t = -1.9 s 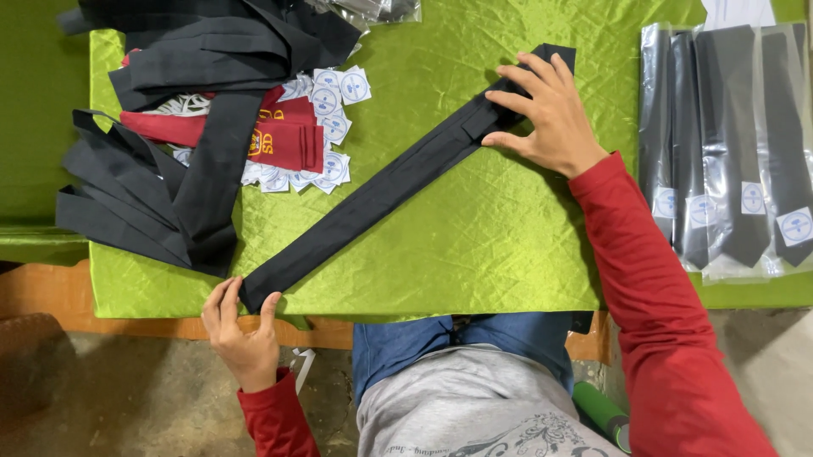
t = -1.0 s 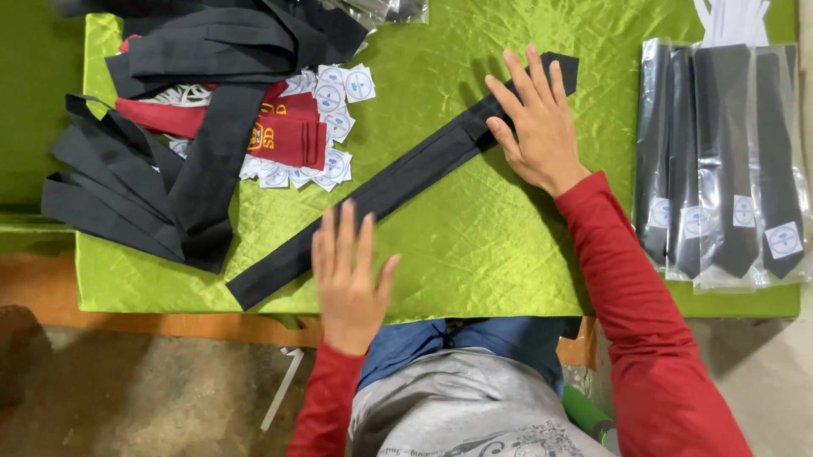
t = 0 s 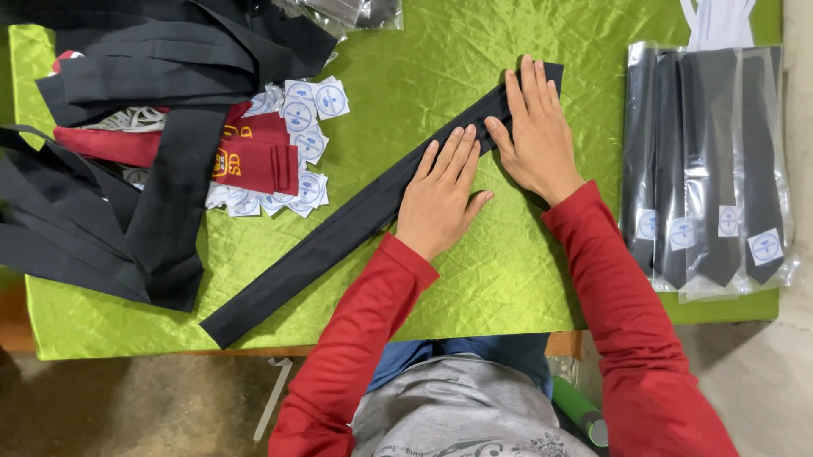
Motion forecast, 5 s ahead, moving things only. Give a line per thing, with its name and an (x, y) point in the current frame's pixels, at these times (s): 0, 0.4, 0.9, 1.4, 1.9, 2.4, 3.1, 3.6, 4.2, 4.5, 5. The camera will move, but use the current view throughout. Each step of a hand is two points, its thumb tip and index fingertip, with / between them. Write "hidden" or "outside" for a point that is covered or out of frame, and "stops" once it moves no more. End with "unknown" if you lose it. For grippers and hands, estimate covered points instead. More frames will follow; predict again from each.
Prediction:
black necktie: (385, 199) (385, 199) (385, 199) (385, 199) (391, 197) (380, 200) (430, 179) (464, 132) (470, 136) stops
left hand: (494, 191)/(479, 139) (493, 191)/(479, 139) (493, 190)/(481, 142) (489, 189)/(479, 143) (245, 304)/(220, 294) (240, 323)/(201, 313) (359, 287)/(303, 228) (411, 228)/(413, 193) (417, 231)/(416, 193) (418, 234)/(419, 195) (419, 234)/(423, 197)
right hand: (485, 119)/(507, 71) (496, 111)/(522, 61) (519, 92)/(533, 74) (538, 101)/(529, 85) (499, 160)/(491, 133) (370, 260)/(363, 243) (367, 210)/(359, 184) (523, 73)/(503, 59) (526, 77)/(554, 47) (532, 81)/(550, 55) (530, 90)/(545, 68)

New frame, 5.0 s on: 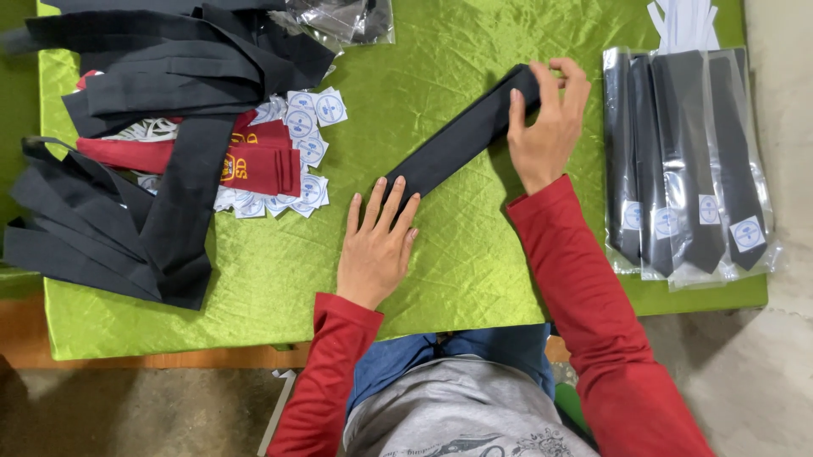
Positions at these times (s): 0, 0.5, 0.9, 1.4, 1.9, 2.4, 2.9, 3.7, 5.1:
black necktie: (462, 138) (460, 139) (460, 139) (460, 139) (460, 139) (471, 131) (473, 133) (476, 180) (470, 180)
left hand: (415, 229)/(418, 194) (415, 231)/(416, 196) (416, 231)/(413, 199) (415, 231)/(412, 199) (412, 224)/(411, 199) (402, 205)/(420, 176) (396, 231)/(422, 184) (443, 257)/(447, 227) (492, 287)/(490, 258)
right hand: (513, 92)/(525, 72) (423, 180)/(425, 137) (472, 133)/(474, 89) (477, 126)/(478, 86) (490, 117)/(485, 81) (553, 117)/(530, 105) (505, 242)/(495, 234) (485, 268)/(486, 229) (494, 209)/(487, 188)

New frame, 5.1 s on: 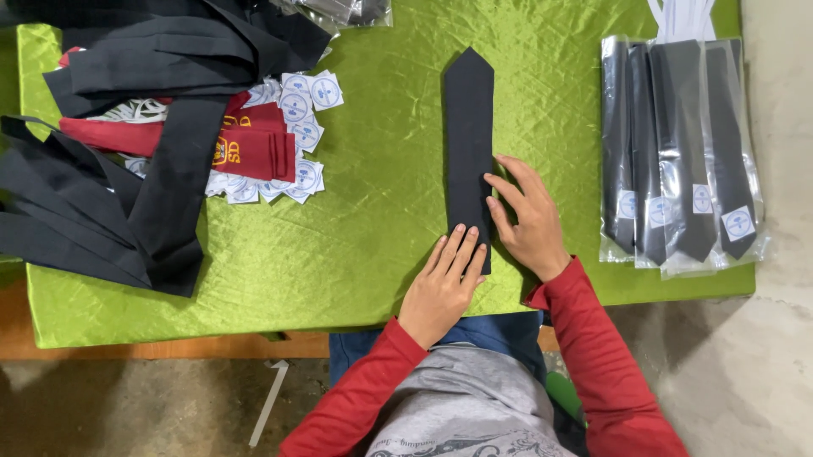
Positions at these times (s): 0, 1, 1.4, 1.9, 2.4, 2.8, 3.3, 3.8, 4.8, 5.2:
left hand: (488, 274)/(486, 246) (497, 327)/(481, 264) (478, 325)/(478, 267) (473, 318)/(484, 262) (467, 299)/(485, 261) (468, 292)/(492, 266) (468, 290)/(484, 265) (469, 289)/(482, 263) (461, 288)/(484, 268) (499, 334)/(492, 270)
right hand: (491, 196)/(483, 175) (475, 246)/(465, 226) (449, 279)/(442, 226) (441, 195)/(441, 145) (436, 138)/(443, 88) (433, 128)/(436, 80) (450, 265)/(440, 218) (459, 253)/(447, 209) (460, 115)/(456, 75) (517, 79)/(501, 47)

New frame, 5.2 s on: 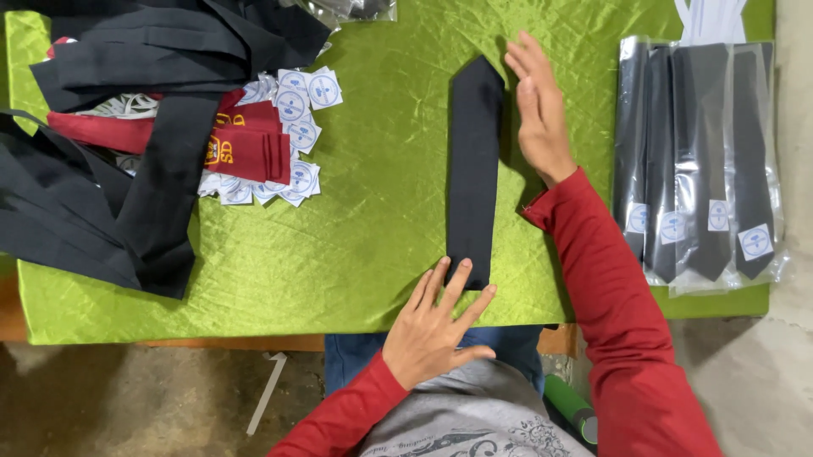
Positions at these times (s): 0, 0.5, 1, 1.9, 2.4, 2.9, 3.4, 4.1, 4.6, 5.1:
white label with blue logo: hidden hidden hidden (312, 120) (467, 116) (490, 108) (485, 114) (479, 116) stops
left hand: (493, 347)/(488, 282) (304, 149)/(305, 134) (315, 140)/(320, 140) (316, 134)/(315, 108) (455, 103)/(454, 90) (472, 121)/(472, 96) (470, 120)/(466, 86) (462, 117)/(464, 86) (466, 115)/(473, 98) (464, 131)/(471, 117)
right hand: (521, 82)/(507, 45) (567, 53)/(550, 50) (563, 55)/(546, 50) (559, 54)/(544, 50) (498, 88)/(493, 93) (483, 95)/(484, 102) (486, 103)/(490, 102) (488, 124)/(495, 134) (486, 118)/(490, 114) (477, 131)/(480, 122)

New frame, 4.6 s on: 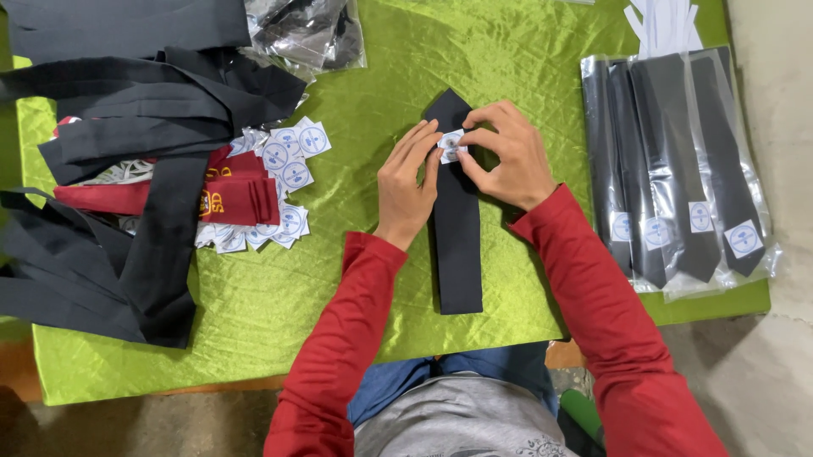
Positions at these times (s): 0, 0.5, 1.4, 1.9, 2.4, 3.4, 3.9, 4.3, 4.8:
clear plastic sleeve: hidden hidden hidden hidden hidden (469, 23) (463, 8) (397, 24) (398, 33)
left hand: (441, 148)/(444, 133) (442, 161)/(448, 148) (309, 121)/(318, 109) (319, 124)/(328, 115) (358, 103)/(364, 90) (406, 80)/(409, 73) (419, 73)/(421, 61) (415, 64)/(423, 54) (410, 64)/(412, 57)

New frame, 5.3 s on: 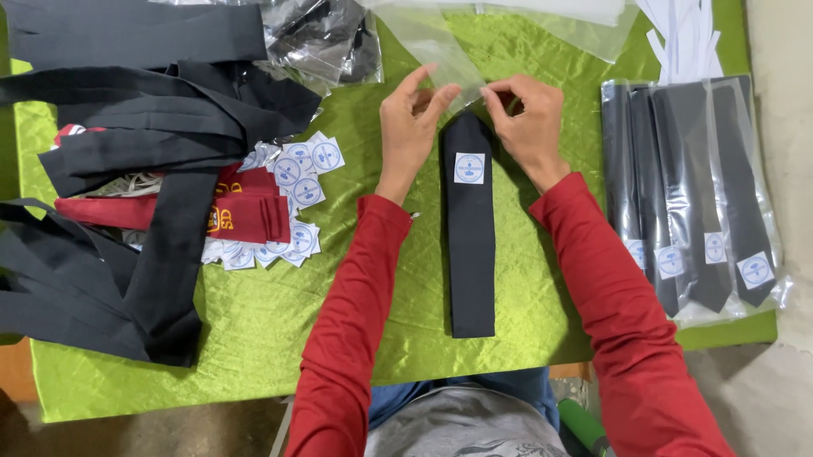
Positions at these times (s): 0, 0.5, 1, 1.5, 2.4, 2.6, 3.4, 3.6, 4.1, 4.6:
white label with blue logo: (469, 168) (469, 168) (469, 168) (469, 168) (467, 167) (466, 167) (458, 159) (460, 161) (465, 153) (468, 149)
clear plastic sleeve: (426, 46) (437, 51) (439, 51) (437, 52) (432, 50) (436, 51) (437, 46) (443, 48) (456, 50) (450, 47)
left hand: (458, 91)/(438, 64) (459, 104)/(430, 61) (456, 93)/(425, 56) (437, 101)/(425, 54) (436, 102)/(427, 84) (435, 96)/(427, 89) (437, 96)/(433, 82) (442, 98)/(440, 80) (443, 108)/(441, 74) (432, 118)/(435, 70)
right hand: (481, 87)/(485, 93) (485, 90)/(486, 95) (479, 91)/(487, 104) (477, 111)/(498, 115) (467, 147)/(472, 123) (469, 143)/(474, 118) (458, 123)/(488, 94) (460, 124)/(492, 76) (464, 117)/(488, 80) (469, 114)/(478, 99)

